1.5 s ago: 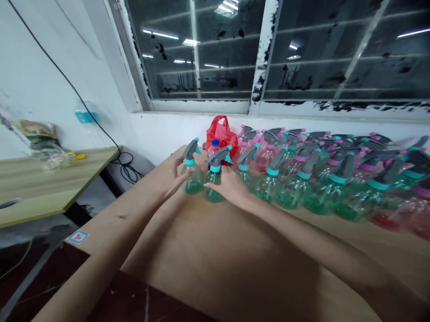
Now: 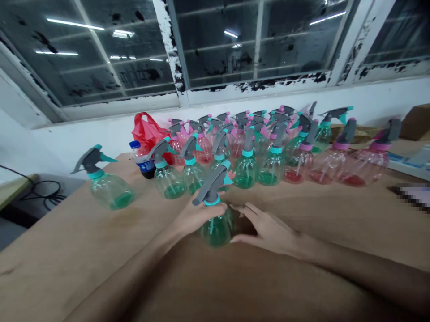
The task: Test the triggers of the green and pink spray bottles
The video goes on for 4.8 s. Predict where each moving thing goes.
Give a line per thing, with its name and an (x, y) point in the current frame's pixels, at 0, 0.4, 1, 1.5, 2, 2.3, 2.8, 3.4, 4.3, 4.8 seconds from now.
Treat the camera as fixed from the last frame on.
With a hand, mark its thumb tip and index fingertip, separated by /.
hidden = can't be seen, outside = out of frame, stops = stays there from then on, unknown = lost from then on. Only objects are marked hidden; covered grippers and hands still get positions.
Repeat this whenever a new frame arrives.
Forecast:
left hand: (228, 205)/(231, 192) (228, 204)/(240, 189) (229, 204)/(239, 186) (229, 203)/(240, 186) (227, 206)/(234, 192) (226, 204)/(235, 204) (227, 202)/(238, 199) (228, 203)/(239, 201) (227, 203)/(240, 204) (228, 202)/(238, 205)
right hand: (235, 240)/(232, 208) (246, 225)/(242, 211) (252, 225)/(244, 204) stops

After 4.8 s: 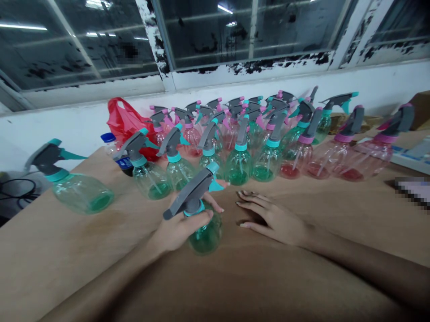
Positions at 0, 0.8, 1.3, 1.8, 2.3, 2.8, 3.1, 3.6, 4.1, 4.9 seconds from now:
left hand: (216, 209)/(228, 211) (216, 205)/(223, 206) (215, 204)/(224, 206) (215, 204)/(223, 206) (214, 205)/(220, 198) (218, 209)/(228, 197) (215, 205)/(228, 201) (221, 219)/(228, 196) unknown

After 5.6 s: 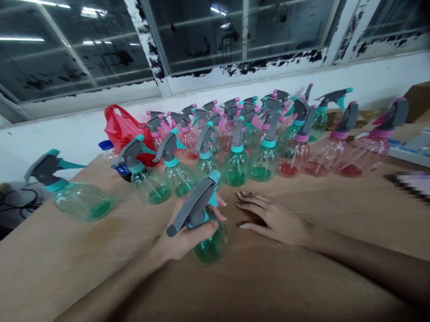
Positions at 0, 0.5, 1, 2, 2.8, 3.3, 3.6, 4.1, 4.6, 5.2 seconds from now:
green spray bottle with grey and teal trigger: (204, 229) (207, 228) (206, 229) (206, 229) (206, 226) (207, 224) (204, 229) (105, 250) (106, 211) (117, 196)
left hand: (219, 220)/(231, 202) (222, 216)/(229, 216) (220, 219)/(233, 215) (220, 218)/(231, 214) (218, 210)/(225, 210) (222, 207)/(226, 198) (220, 219)/(212, 203) (114, 233)/(113, 230) (107, 202)/(110, 198) (120, 186)/(125, 179)
right hand: (245, 229)/(236, 204) (245, 228)/(236, 204) (245, 229)/(236, 205) (245, 229)/(236, 205) (245, 229)/(236, 204) (244, 228)/(236, 204) (245, 228)/(237, 205) (195, 225)/(195, 205) (133, 194)/(149, 163) (136, 190)/(151, 160)

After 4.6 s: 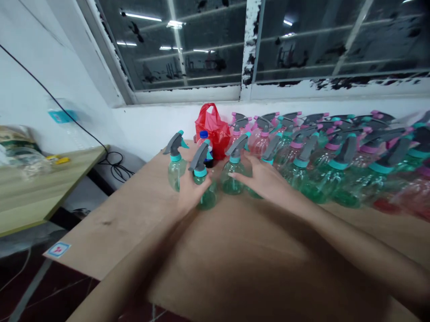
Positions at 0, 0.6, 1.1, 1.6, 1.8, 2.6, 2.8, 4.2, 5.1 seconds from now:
green spray bottle with grey and teal trigger: (203, 182) (208, 172) (208, 170) (207, 165) stops
green spray bottle with grey and teal trigger: (234, 171) (234, 169) (235, 172) (234, 184) (244, 199) (322, 242) (334, 240) (330, 226) (327, 227)
left hand: (210, 174)/(209, 172) (217, 165)/(217, 161) (215, 163)/(213, 151) (210, 183)/(202, 164) (237, 201)/(226, 175) (370, 229)/(360, 203) (371, 225)/(365, 212) (356, 215)/(361, 209) (358, 216)/(350, 194)
right hand: (233, 175)/(242, 152) (227, 172)/(238, 150) (228, 176)/(240, 154) (229, 190)/(240, 173) (241, 208)/(247, 187) (324, 274)/(310, 218) (345, 265)/(323, 223) (333, 237)/(321, 212) (336, 237)/(321, 211)

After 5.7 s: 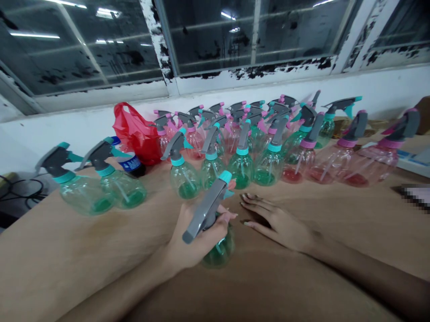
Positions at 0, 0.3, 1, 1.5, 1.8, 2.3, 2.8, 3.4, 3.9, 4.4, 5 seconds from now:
left hand: (228, 213)/(233, 220) (229, 214)/(235, 216) (230, 212)/(232, 211) (226, 208)/(233, 204) (227, 209)/(231, 213) (227, 210)/(231, 211) (227, 209)/(231, 188) (229, 210)/(231, 208) (228, 210)/(233, 199) (228, 210)/(233, 205) (228, 210)/(233, 219)

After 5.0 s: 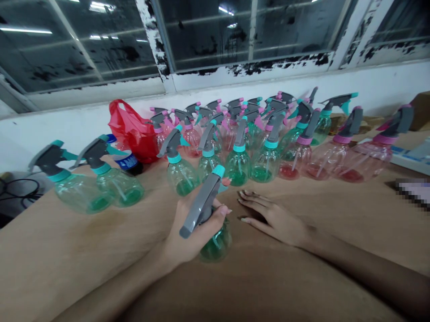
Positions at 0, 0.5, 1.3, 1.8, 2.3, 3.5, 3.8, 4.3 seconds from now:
left hand: (224, 206)/(229, 215) (225, 206)/(229, 207) (224, 205)/(225, 183) (223, 206)/(228, 203) (224, 206)/(226, 184) (235, 216)/(230, 180) (231, 230)/(219, 179) (226, 250)/(214, 211)

